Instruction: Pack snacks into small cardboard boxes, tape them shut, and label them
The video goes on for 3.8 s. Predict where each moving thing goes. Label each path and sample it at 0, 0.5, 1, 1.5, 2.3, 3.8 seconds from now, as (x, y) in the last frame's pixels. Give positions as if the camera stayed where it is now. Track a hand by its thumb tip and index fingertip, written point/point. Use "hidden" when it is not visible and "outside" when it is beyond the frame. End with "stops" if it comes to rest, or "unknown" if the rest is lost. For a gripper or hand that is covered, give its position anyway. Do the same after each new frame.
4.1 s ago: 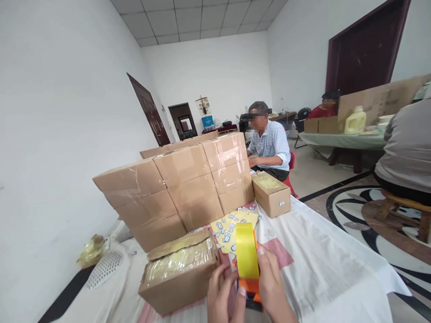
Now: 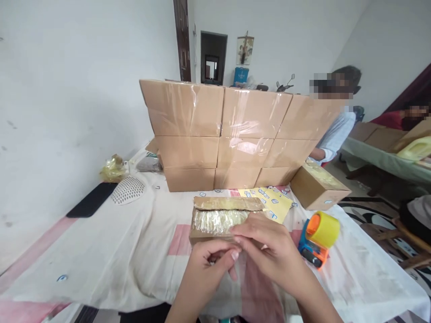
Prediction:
strip of clear tape: (236, 246) (219, 224) (202, 226) (204, 213) (206, 216) hidden
left hand: (239, 248)/(244, 253) (226, 266)/(216, 224) (186, 238)/(186, 230) (198, 237)/(202, 224) (203, 240)/(210, 230) (191, 238)/(196, 230)
right hand: (238, 236)/(228, 238) (220, 215)/(218, 220) (208, 206)/(209, 199) (206, 202)/(207, 196) (207, 203)/(205, 191) (280, 213)/(277, 206)

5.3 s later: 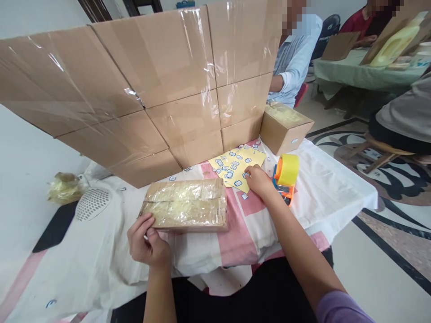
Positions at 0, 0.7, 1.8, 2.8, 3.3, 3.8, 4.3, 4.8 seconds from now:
left hand: (152, 226)/(155, 218) (152, 227)/(155, 219) (154, 226)/(156, 221) (156, 219)/(158, 217) (158, 219)/(159, 215) (155, 221)/(156, 216) (152, 223)/(151, 218) (156, 220)/(155, 219)
right hand: (247, 175)/(245, 172) (226, 183)/(223, 180) (249, 165)/(249, 168) (241, 185)/(239, 170) (231, 205)/(233, 207) (236, 203)/(241, 209) (234, 209)/(237, 212) (238, 209)/(238, 213)

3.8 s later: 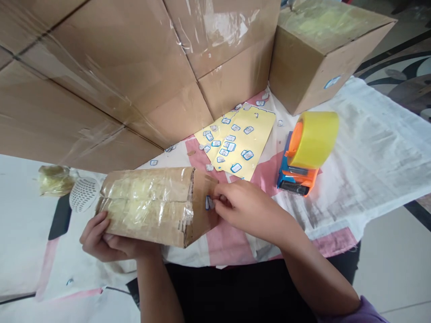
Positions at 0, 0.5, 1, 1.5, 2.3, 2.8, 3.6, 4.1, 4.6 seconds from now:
small cardboard box of yellow snack packs: (156, 205) (156, 206) (157, 206) (159, 205) (179, 190) (166, 194) (166, 198) stops
left hand: (111, 234)/(114, 226) (110, 235)/(111, 227) (112, 233)/(114, 229) (113, 231)/(116, 223) (106, 230)/(105, 246) (123, 228)/(117, 240) (118, 231)/(115, 243) (118, 230)/(109, 248) (116, 232)/(110, 248)
right hand: (221, 201)/(228, 210) (218, 210)/(221, 214) (223, 210)/(222, 218) (225, 194)/(228, 201) (224, 193)/(222, 189) (231, 220)/(221, 210) (239, 140)/(244, 135) (241, 129)/(243, 135) (260, 105)/(268, 103)

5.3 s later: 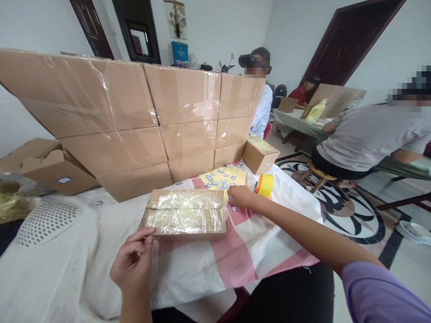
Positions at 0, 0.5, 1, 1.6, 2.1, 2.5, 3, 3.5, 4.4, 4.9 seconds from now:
small white label with blue border: hidden hidden (242, 203) (249, 212) (240, 223) (238, 228) (240, 226) (231, 229) (232, 241) (232, 249)
left hand: (153, 237)/(144, 253) (154, 230)/(145, 246) (162, 225)/(155, 239) (241, 235)/(240, 223) (235, 232)/(234, 233) (237, 233)/(236, 234) (235, 231)/(237, 233) (229, 233)/(230, 237) (228, 245)/(229, 252) (228, 249)/(228, 266)
right hand: (229, 202)/(230, 199) (234, 199)/(233, 204) (244, 200)/(240, 198) (251, 211)/(254, 214) (248, 224)/(253, 222) (249, 229)/(247, 234) (248, 219)/(250, 227) (241, 192)/(240, 195) (237, 238)/(231, 236) (245, 245)/(241, 247)

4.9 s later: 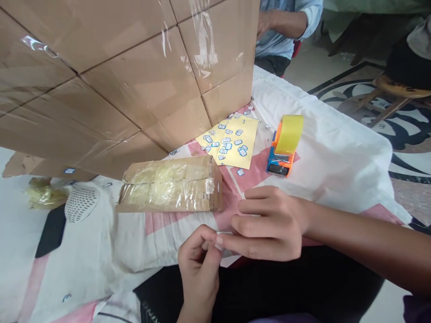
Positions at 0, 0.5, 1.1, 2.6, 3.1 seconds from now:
small white label with blue border: (219, 240) (220, 185) (213, 200) stops
left hand: (217, 236)/(218, 254) (138, 203)/(126, 197) (137, 209)/(125, 198) (141, 213)/(127, 198) (149, 210)/(126, 200)
right hand: (233, 241)/(227, 244) (223, 184)/(225, 191) (216, 200)/(218, 205) (214, 200)/(219, 204) (214, 205)/(217, 204)

